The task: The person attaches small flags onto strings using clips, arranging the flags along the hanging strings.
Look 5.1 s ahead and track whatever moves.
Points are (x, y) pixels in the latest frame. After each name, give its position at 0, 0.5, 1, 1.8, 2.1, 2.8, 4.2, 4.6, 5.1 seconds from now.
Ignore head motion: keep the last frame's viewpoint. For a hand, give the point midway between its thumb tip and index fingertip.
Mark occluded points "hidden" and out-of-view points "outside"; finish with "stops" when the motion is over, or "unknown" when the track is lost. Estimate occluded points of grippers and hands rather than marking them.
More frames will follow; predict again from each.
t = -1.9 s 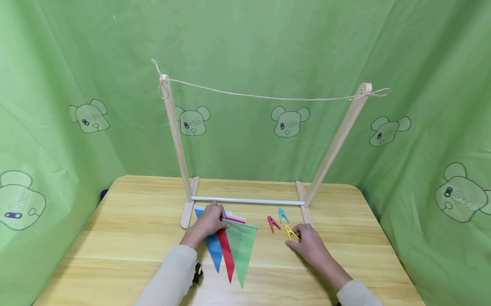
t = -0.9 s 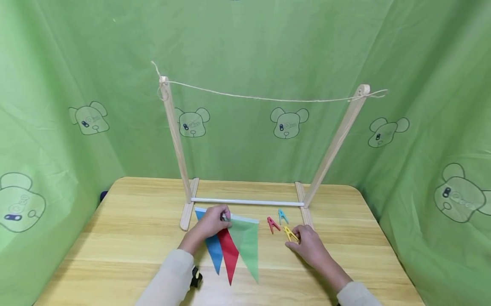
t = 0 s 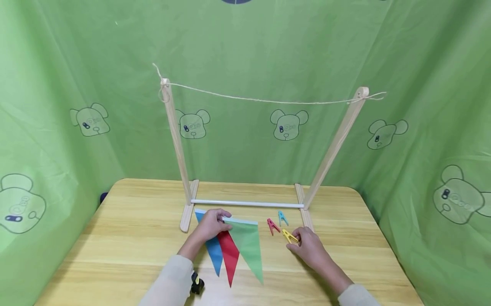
green triangular flag: (247, 241) (248, 237) (247, 237) (245, 235) (245, 230) (245, 216) (254, 195) (257, 192) (262, 186)
yellow clothespin: (290, 237) (290, 237) (290, 238) (293, 226) (297, 219) (299, 207) (309, 180) (315, 172) (318, 161)
left hand: (244, 220) (245, 221) (245, 218) (246, 213) (247, 209) (247, 200) (256, 180) (260, 177) (264, 170)
right hand: (301, 241) (302, 241) (304, 241) (306, 228) (309, 221) (312, 209) (324, 182) (331, 174) (334, 164)

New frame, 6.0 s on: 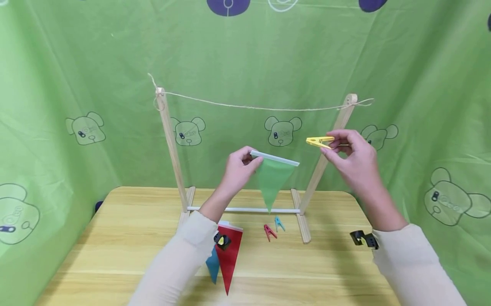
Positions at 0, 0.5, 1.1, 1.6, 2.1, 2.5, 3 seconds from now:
green triangular flag: (273, 174) (281, 167) (289, 160) (298, 154) (304, 150) (307, 149) (309, 144)
yellow clothespin: (319, 142) (324, 130) (332, 114) (334, 107) (337, 104) stops
left hand: (274, 158) (280, 150) (287, 142) (295, 137) (300, 133) (303, 130) (305, 125)
right hand: (335, 143) (340, 131) (348, 116) (350, 109) (354, 105) (355, 101) (352, 100)

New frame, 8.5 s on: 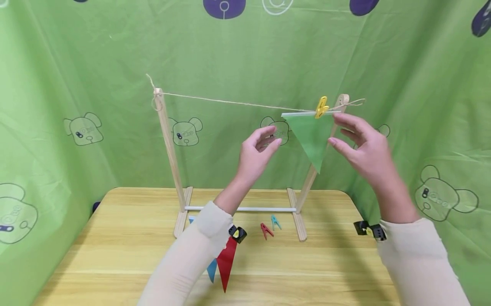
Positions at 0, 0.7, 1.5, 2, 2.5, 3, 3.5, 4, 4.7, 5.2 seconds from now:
left hand: (290, 134) (272, 155) (256, 179) (248, 190) (240, 204) (233, 214) (230, 221) (229, 222) stops
right hand: (342, 130) (332, 155) (310, 180) (300, 192) (290, 204) (282, 216) (278, 225) (277, 230) (277, 233) (277, 234)

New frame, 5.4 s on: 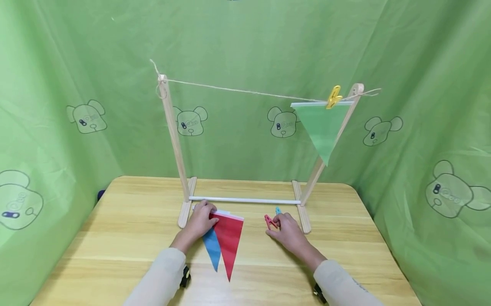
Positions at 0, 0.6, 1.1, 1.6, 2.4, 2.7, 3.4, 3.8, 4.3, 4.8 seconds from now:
red triangular flag: (229, 236) (229, 236) (229, 236) (229, 236) (231, 236) (230, 236) (232, 235) (232, 234) (234, 232) (236, 229)

